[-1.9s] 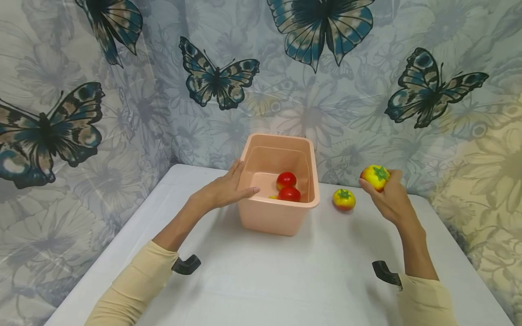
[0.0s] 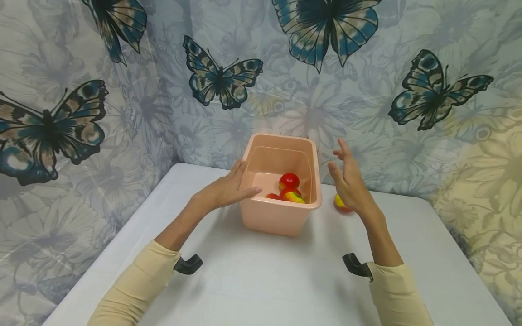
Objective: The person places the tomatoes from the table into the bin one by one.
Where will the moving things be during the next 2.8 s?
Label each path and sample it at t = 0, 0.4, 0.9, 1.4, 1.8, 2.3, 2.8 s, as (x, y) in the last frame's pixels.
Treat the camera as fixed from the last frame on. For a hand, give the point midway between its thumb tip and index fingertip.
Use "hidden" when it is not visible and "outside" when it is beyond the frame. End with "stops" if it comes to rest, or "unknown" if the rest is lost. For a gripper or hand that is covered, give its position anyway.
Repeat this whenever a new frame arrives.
yellow-red tomato with green stem: (342, 203) (342, 203) (342, 203) (344, 200) (345, 201) (353, 187) (350, 171)
right hand: (341, 150) (350, 159) (359, 173) (355, 191) (355, 201) (360, 188) (356, 172)

